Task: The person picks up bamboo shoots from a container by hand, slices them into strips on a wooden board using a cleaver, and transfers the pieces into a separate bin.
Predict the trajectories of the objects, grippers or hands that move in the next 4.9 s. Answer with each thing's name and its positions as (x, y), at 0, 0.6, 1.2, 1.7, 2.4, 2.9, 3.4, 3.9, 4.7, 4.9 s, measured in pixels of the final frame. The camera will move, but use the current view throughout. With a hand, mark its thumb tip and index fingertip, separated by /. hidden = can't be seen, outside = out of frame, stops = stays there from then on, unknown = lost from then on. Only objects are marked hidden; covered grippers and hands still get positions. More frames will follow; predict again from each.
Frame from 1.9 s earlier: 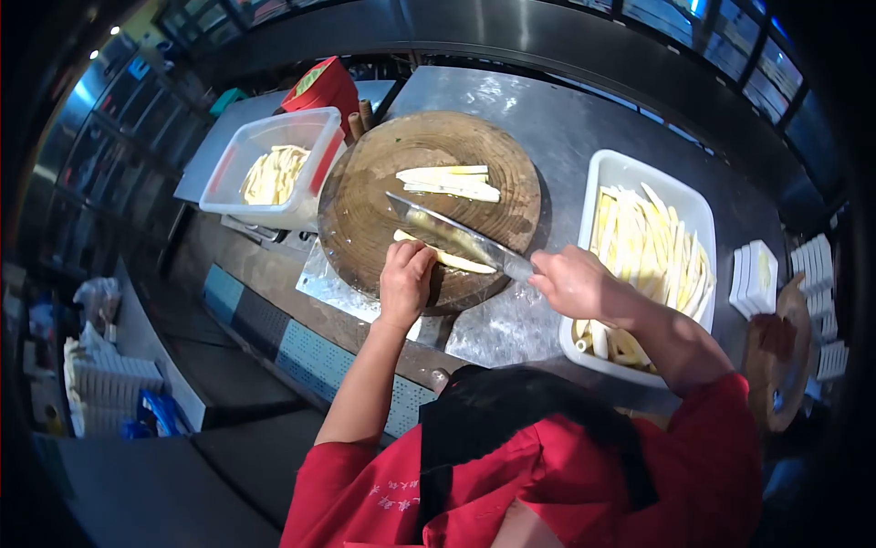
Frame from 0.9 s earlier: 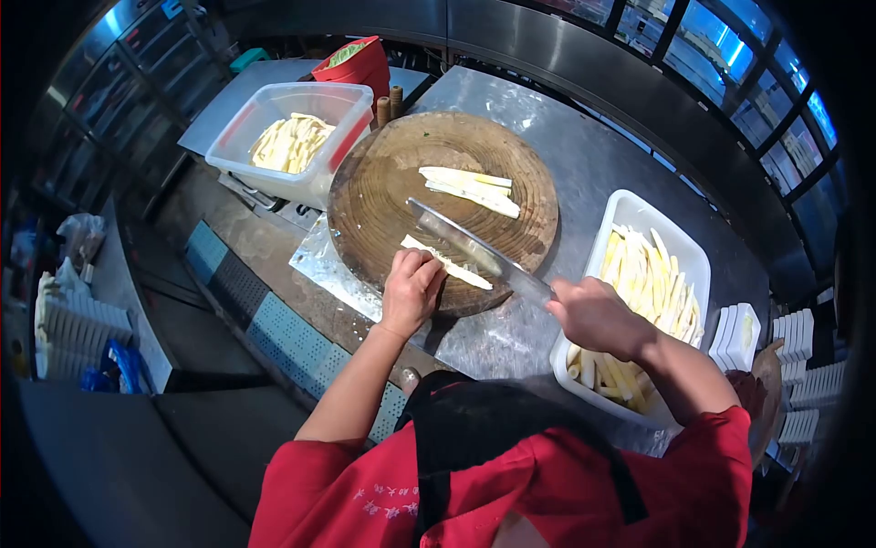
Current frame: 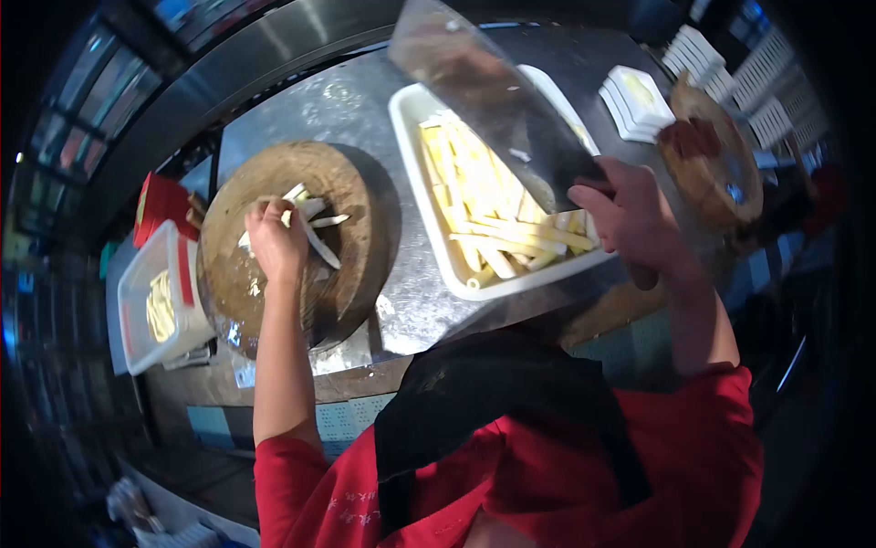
steel cleaver with wooden handle: (493, 103) (581, 135) (318, 261) (310, 278) (288, 300) (286, 294) (325, 236) (296, 286) (357, 157) (516, 120)
pale yellow bamboo shoot: hidden (473, 273) (295, 303) (297, 306) (294, 316) (292, 312) (292, 302) (293, 313) (290, 247) (294, 219)
left hand: (296, 208)/(295, 208) (446, 266)/(456, 257) (288, 335)/(280, 321) (298, 317)/(292, 306) (296, 324)/(286, 320) (296, 322)/(288, 319) (248, 293)/(241, 281) (296, 317)/(286, 310) (306, 262)/(294, 261) (301, 228)/(295, 224)
right hand: (578, 189)/(588, 189) (631, 227)/(637, 238) (410, 282)/(429, 270) (386, 288)/(402, 275) (355, 292)/(369, 277) (370, 291)/(379, 273) (412, 262)/(434, 252) (378, 287)/(389, 274) (454, 217)/(471, 221) (587, 208)/(593, 216)

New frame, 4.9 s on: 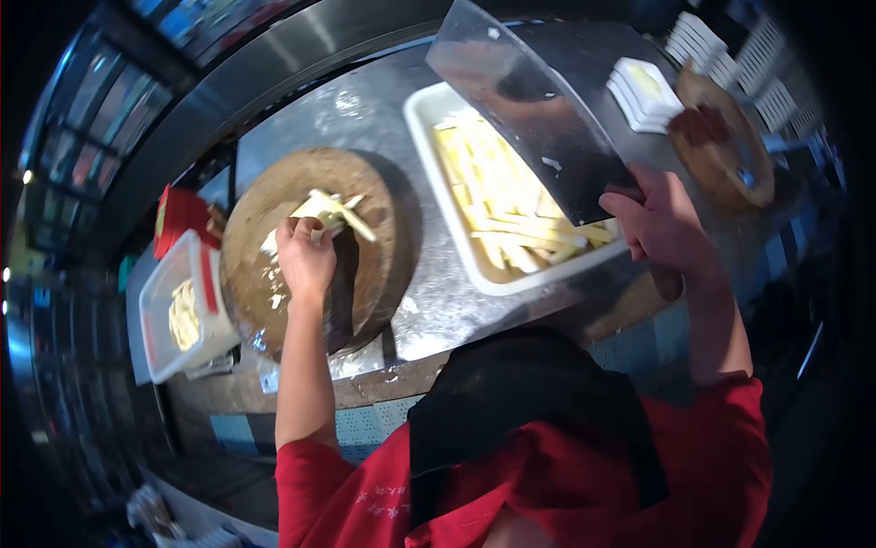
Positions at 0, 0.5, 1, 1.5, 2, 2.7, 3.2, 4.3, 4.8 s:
steel cleaver with wooden handle: (531, 116) (629, 136) (521, 104) (328, 279) (280, 304) (359, 240) (385, 241) (411, 237) (350, 280)
long pale bamboo shoot: hidden (574, 232) (464, 226) (324, 300) (321, 301) (333, 303) (337, 285) (349, 261) hidden
bunch of bamboo shoot strips: (323, 215) (323, 215) (323, 215) (323, 215) (323, 215) (323, 215) (323, 215) (319, 223) (304, 229)
left hand: (324, 232)/(318, 228) (576, 245)/(584, 220) (435, 243)/(439, 222) (333, 309)/(322, 302) (333, 306)/(320, 301) (318, 318)/(302, 310) (320, 313)/(311, 298) (325, 218)/(302, 195) (345, 234)/(308, 201)
right hand: (604, 198)/(610, 206) (666, 223)/(669, 231) (597, 178)/(597, 177) (403, 263)/(415, 252) (360, 284)/(365, 282) (447, 254)/(466, 244) (461, 278)/(485, 275) (446, 290)/(448, 293) (367, 306)/(373, 308)

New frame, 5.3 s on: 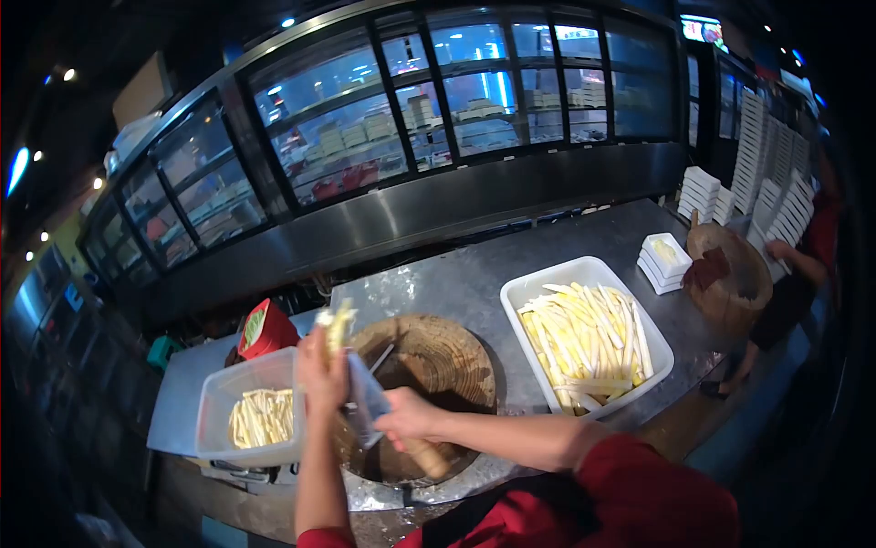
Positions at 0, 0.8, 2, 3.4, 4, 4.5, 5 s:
steel cleaver with wooden handle: (364, 397) (607, 331) (677, 296) (490, 347) (448, 412) (441, 420) (428, 423)
left hand: (342, 352)/(320, 327) (520, 315)/(514, 295) (593, 369)/(592, 339) (422, 436)/(423, 419) (429, 435)/(422, 426) (432, 445)/(425, 437) (437, 448)/(429, 443)
right hand: (375, 426)/(373, 422) (626, 390)/(620, 387) (694, 337)/(692, 339) (555, 381)/(555, 382) (521, 408)/(528, 397) (511, 418)/(512, 410) (496, 421)/(502, 416)

